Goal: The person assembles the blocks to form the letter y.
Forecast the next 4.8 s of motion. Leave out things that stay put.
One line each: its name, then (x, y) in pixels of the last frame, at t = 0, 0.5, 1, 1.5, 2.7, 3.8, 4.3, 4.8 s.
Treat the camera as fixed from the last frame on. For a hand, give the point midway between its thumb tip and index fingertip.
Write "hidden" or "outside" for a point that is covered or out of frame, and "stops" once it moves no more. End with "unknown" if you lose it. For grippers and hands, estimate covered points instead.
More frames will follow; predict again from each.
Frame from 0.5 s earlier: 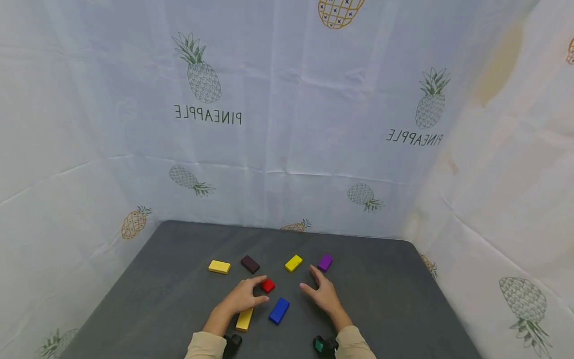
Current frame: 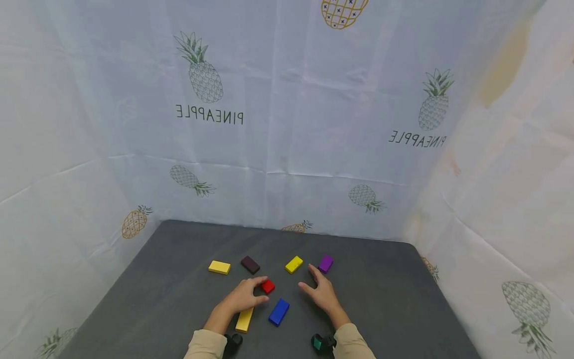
right hand: (304, 277) (303, 274) (300, 271) stops

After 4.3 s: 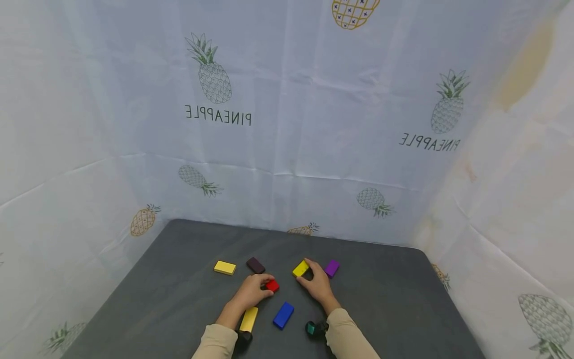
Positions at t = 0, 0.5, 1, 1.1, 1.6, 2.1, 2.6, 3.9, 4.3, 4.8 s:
small red block: (273, 286) (272, 285) (271, 286) (271, 286) (274, 285) (276, 282) (282, 283) (305, 285) (309, 285) (311, 286)
bright yellow block: (301, 268) (302, 269) (304, 271) (304, 272) (306, 273) (309, 275) (313, 278) (324, 280) stops
left hand: (273, 291) (273, 291) (272, 291) (272, 291) (274, 290) (276, 286) (282, 287) (306, 288) (311, 289) (312, 290)
right hand: (300, 270) (302, 272) (304, 274) (304, 274) (306, 276) (309, 277) (314, 280) (325, 282) stops

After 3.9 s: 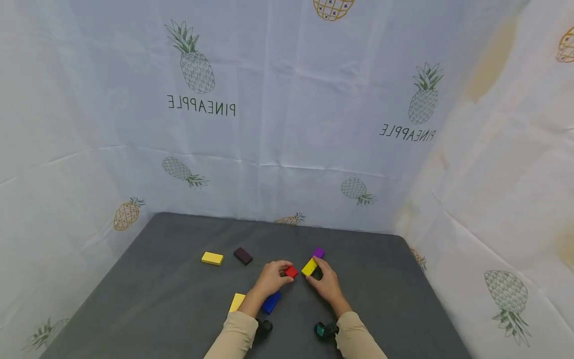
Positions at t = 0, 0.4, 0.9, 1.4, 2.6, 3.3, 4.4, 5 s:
left hand: (292, 276) (297, 276) (298, 277) (299, 278) (302, 280) (291, 280) (277, 299) (273, 304)

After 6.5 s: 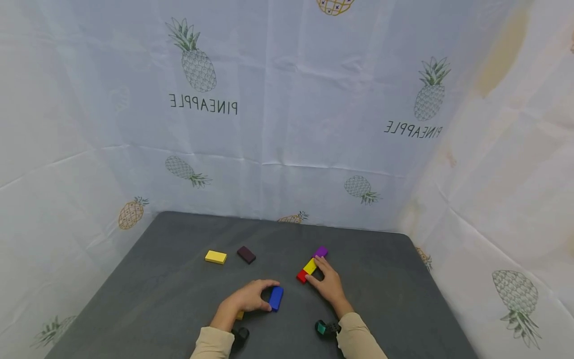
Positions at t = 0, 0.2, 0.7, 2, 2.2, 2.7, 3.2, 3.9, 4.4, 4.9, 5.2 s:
blue block: (276, 298) (276, 298) (278, 290) (286, 267) (287, 266) (289, 265) (290, 262) stops
left hand: (275, 302) (275, 302) (277, 292) (286, 270) (286, 269) (288, 268) (290, 264) stops

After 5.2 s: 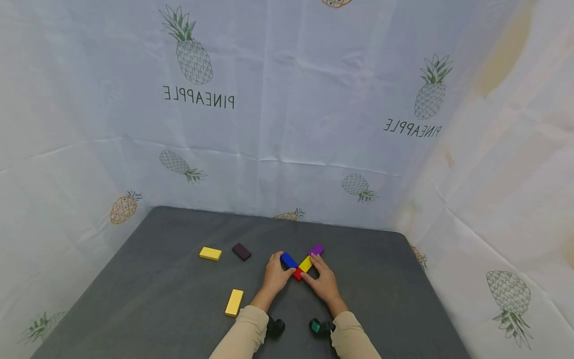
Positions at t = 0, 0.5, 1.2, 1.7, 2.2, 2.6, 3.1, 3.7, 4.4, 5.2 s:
left hand: (288, 263) (288, 264) (285, 264) (285, 267) (283, 268) (278, 269) (274, 272) (253, 278) (242, 296) (235, 304)

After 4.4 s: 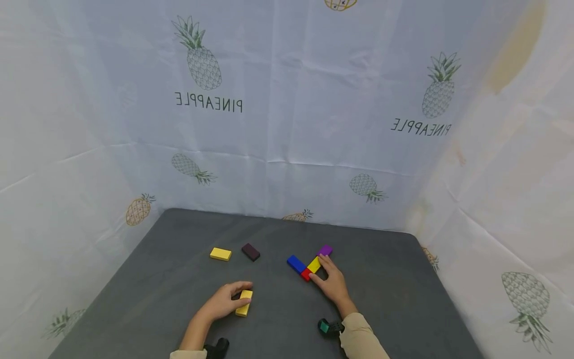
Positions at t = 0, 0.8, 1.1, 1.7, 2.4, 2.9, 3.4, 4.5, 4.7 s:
pale yellow block: (244, 303) (244, 303) (243, 303) (243, 304) (242, 302) (243, 301) (248, 295) (263, 267) (266, 264)
left hand: (250, 296) (244, 303) (243, 307) (243, 307) (242, 303) (243, 303) (247, 295) (262, 269) (265, 267)

